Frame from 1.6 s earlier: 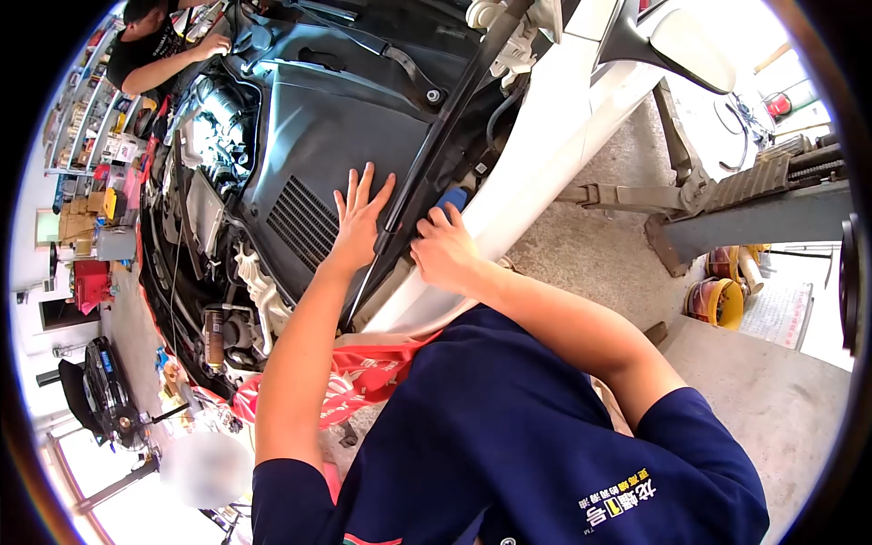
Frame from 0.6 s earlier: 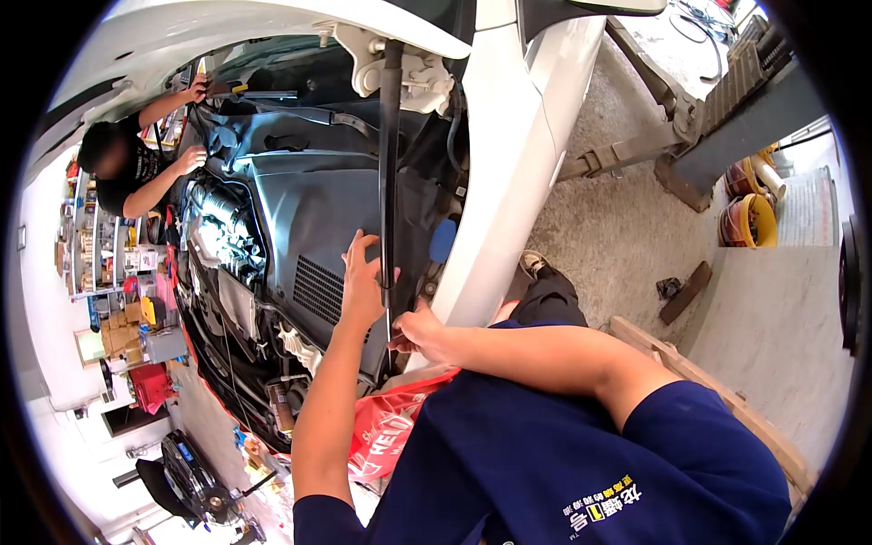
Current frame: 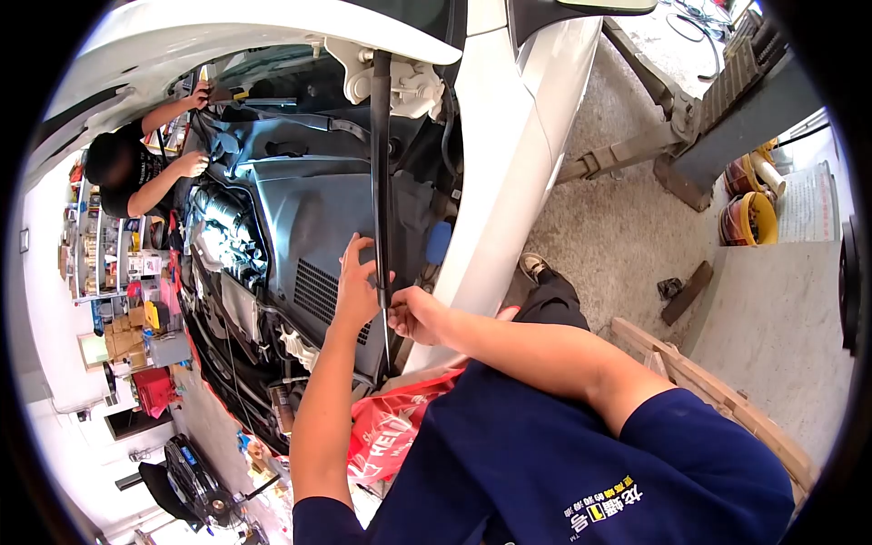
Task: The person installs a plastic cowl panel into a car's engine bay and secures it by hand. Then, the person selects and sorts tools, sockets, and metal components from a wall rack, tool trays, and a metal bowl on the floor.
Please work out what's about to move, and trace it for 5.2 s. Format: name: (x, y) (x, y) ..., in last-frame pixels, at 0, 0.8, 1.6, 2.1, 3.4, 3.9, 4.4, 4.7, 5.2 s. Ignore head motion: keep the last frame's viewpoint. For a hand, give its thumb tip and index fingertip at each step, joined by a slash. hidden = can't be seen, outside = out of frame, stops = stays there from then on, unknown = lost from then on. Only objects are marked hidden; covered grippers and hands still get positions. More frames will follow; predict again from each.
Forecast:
left hand: (390, 276)/(383, 264) (410, 297)/(385, 243) (419, 293)/(383, 248) (422, 280)/(383, 241) (410, 270)/(388, 217) (412, 269)/(389, 222) (411, 273)/(388, 216) stops
right hand: (388, 303)/(388, 307) (394, 305)/(407, 298) (427, 242)/(395, 191) (432, 240)/(410, 196) (428, 227)/(406, 191) (398, 327)/(410, 313) (381, 304)/(410, 302) (388, 312)/(413, 300) (387, 302)/(403, 303)

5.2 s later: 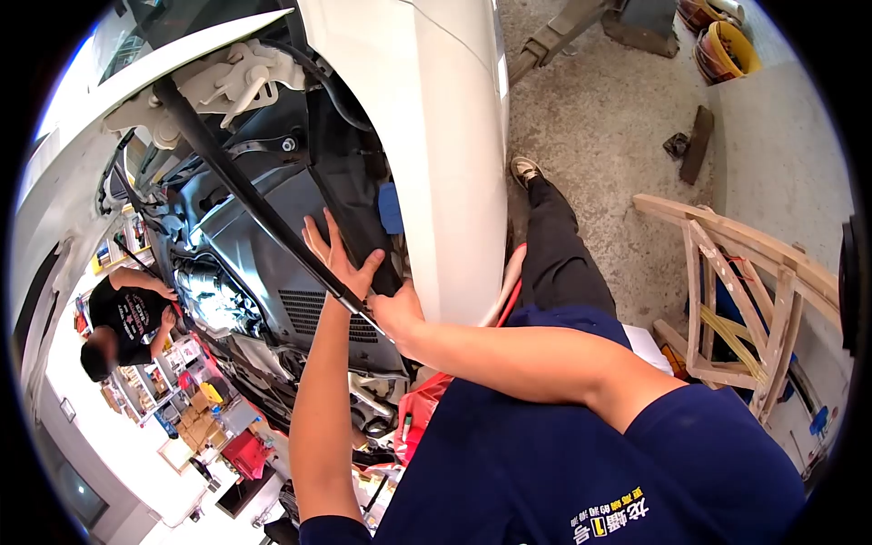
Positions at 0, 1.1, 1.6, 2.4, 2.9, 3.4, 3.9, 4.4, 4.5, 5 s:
black plastic cowl panel: (266, 237) (264, 240) (248, 250) (240, 254) (238, 253) (239, 253) (239, 255) (239, 259) (239, 262) (239, 254)
left hand: (385, 253)/(323, 209) (381, 252)/(325, 211) (370, 246)/(342, 237) (363, 249)/(343, 248) (363, 251)/(343, 250) (366, 250)/(345, 246) stops
right hand: (374, 295)/(394, 285) (380, 302)/(399, 270) (363, 318)/(383, 270) (381, 270)/(382, 276) (389, 266)/(389, 270) (396, 264)/(396, 269) (393, 263)/(400, 256) (387, 255)/(392, 259) (385, 260)/(392, 267) (388, 283)/(385, 275)

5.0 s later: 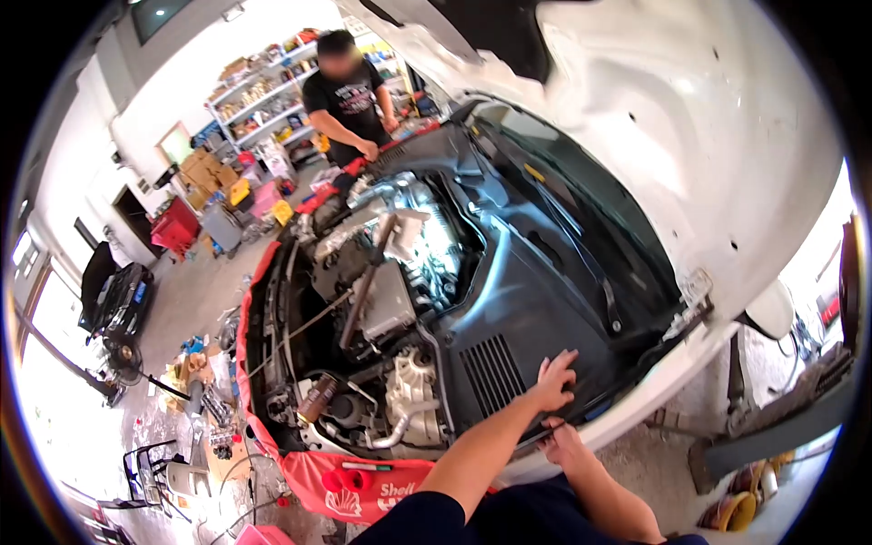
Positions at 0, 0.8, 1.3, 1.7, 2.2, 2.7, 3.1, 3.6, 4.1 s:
black plastic cowl panel: (525, 293) (541, 317) (563, 321) (571, 330) (573, 331) (575, 332) (570, 330) (569, 327) (565, 317)
left hand: (568, 400)/(568, 388) (568, 398)/(566, 387) (569, 395)/(575, 379) (565, 438)/(571, 420) (564, 429)/(572, 420) (582, 403)/(599, 377) (583, 402)/(589, 367) stops
right hand: (543, 422)/(544, 417) (548, 427)/(542, 424) (544, 435)/(546, 430) (530, 435)/(546, 431) (532, 436)/(549, 435) (525, 439)/(549, 432) (526, 439)/(553, 427) (599, 405)/(610, 393) (607, 369)/(617, 360)

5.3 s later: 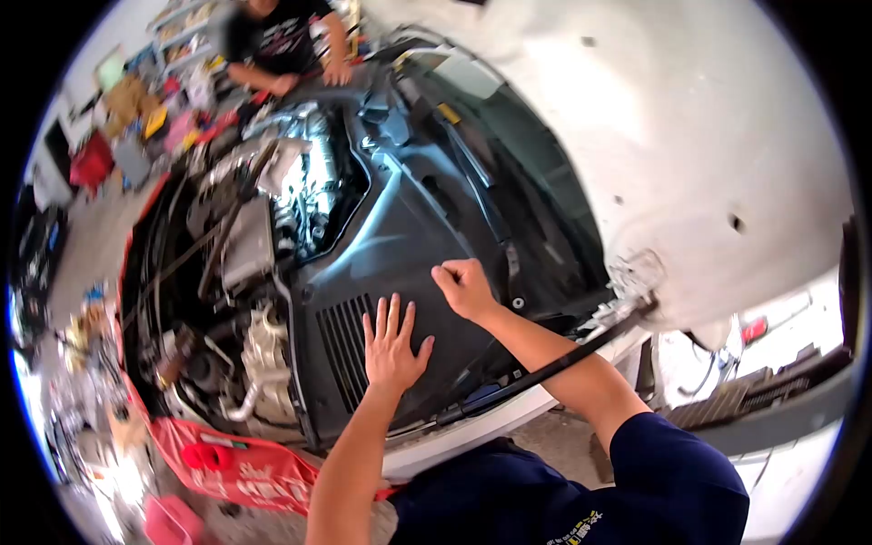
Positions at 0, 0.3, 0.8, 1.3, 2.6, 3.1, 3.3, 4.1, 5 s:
black plastic cowl panel: (406, 249) (385, 249) (398, 248) (399, 249) (391, 258) (397, 236) (376, 236) (376, 246) hidden
left hand: (428, 337)/(409, 302) (427, 334)/(409, 301) (429, 336)/(412, 303) (432, 334)/(415, 303) (316, 441)/(298, 418) (344, 409)/(322, 382) (345, 411)/(324, 383) (315, 516)/(288, 507) outside
right hand: (435, 268)/(454, 285) (432, 273)/(448, 289) (419, 256)/(435, 269) (434, 292)/(451, 300) (289, 376)/(269, 312) (439, 209)/(453, 184) (430, 209)/(450, 191) (391, 262)/(405, 231) (163, 376)/(167, 355)

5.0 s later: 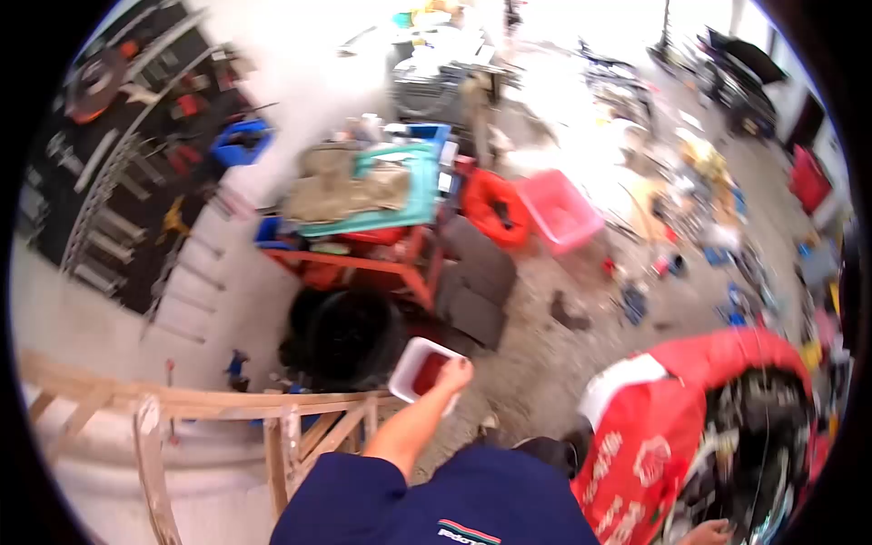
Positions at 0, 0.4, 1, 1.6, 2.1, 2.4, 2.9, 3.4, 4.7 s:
left hand: (470, 364)/(466, 359) (441, 383)/(435, 386) (258, 401)/(248, 436) (216, 406)/(208, 422) (217, 411)/(215, 423) (216, 412)/(219, 423) (228, 419)/(225, 431) (236, 433)/(237, 444) (228, 435)/(230, 445)
right hand: (726, 525)/(729, 532) (659, 314)/(661, 313) (561, 277)/(557, 283) (271, 256)/(273, 263) (191, 270)/(192, 275) (196, 293)/(197, 297) (161, 266)/(160, 293) (155, 273)/(159, 274) (186, 197)/(189, 192)

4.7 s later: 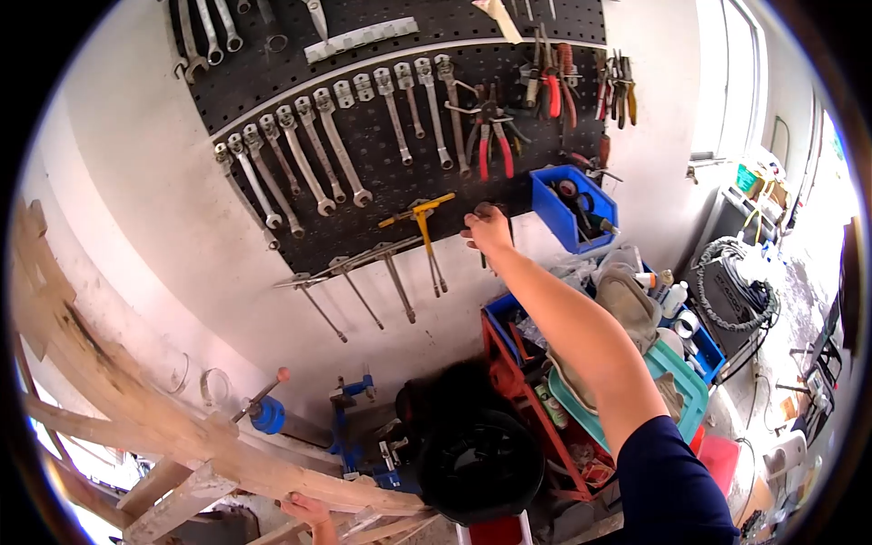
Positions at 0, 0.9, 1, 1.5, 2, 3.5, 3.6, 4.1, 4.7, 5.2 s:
left hand: (291, 494)/(284, 489) (291, 492)/(293, 490) (293, 489)/(291, 485) (287, 484)/(280, 475) (406, 493)/(387, 480) unknown
right hand: (465, 216)/(472, 209) (466, 268)/(468, 257) (474, 281)/(475, 270) outside outside unknown

